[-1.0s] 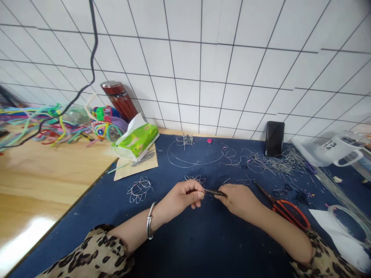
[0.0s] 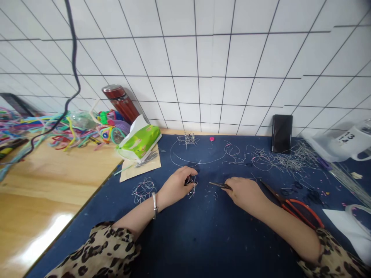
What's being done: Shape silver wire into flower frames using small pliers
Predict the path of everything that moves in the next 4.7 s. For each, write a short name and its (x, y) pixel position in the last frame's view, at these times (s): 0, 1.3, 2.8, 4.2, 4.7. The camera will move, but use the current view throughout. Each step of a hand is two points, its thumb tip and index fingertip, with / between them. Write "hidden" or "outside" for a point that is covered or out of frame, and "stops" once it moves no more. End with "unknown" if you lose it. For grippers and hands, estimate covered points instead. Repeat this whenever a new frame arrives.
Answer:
silver wire flower frame: (192, 187) (193, 194) (195, 197) (198, 199) (199, 201)
left hand: (194, 184)/(197, 176) (195, 194)/(200, 185) (192, 195)/(204, 177) (203, 193)/(203, 183) (204, 195)/(203, 185)

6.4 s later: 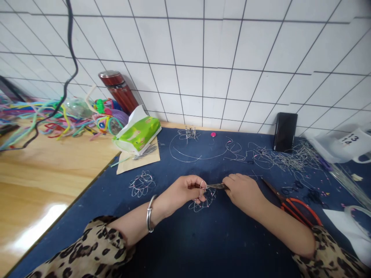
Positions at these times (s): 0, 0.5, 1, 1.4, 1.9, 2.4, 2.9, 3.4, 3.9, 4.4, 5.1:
right hand: (227, 186)/(227, 187) (227, 186)/(228, 187) (228, 186)/(228, 187) (228, 181)/(232, 185) (229, 181)/(231, 185) (228, 181)/(232, 185) (227, 180)/(232, 184) (227, 180)/(230, 180) (227, 181)/(229, 181) (228, 178)/(233, 183) (228, 179)/(231, 176)

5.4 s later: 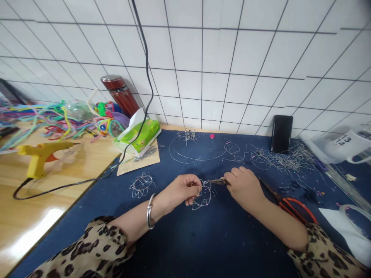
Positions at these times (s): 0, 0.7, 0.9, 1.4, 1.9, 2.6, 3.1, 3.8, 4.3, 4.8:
small metal pliers: (221, 181) (221, 183) (220, 184) (221, 185) (219, 189) (216, 189) (215, 189) stops
silver wire flower frame: (201, 196) (200, 198) (200, 200) (202, 201) (201, 204) (199, 202) stops

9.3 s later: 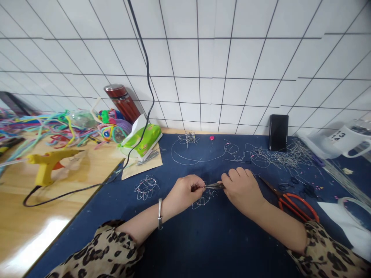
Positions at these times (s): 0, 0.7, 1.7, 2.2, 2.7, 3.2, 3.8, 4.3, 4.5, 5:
left hand: (201, 188)/(204, 191) (203, 189)/(204, 191) (205, 191)/(206, 193) (204, 192)/(205, 194) (203, 194)/(205, 195) (208, 194)/(207, 195) (202, 192)/(204, 194) (202, 193)/(204, 195) (204, 193)/(204, 195) (207, 196)/(207, 198)

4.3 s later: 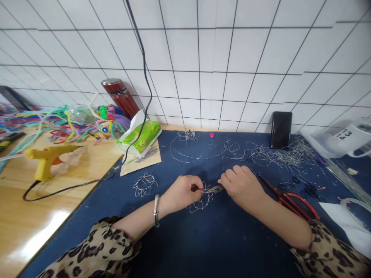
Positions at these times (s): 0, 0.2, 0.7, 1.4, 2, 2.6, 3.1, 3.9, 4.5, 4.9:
silver wire flower frame: (201, 200) (200, 200) (200, 201) (198, 199) (197, 199) (197, 201) (195, 201) (194, 204) stops
left hand: (200, 191)/(202, 194) (202, 191)/(202, 194) (205, 194)/(205, 196) (202, 191)/(204, 192) (203, 185)/(207, 188) (204, 186)/(205, 190) (202, 186)/(204, 191) stops
right hand: (226, 180)/(227, 182) (224, 181)/(226, 186) (225, 183)/(225, 186) (224, 182)/(226, 186) (222, 183)/(225, 187) (224, 185)/(224, 187) (223, 184)/(225, 188) (222, 188)/(222, 191) stops

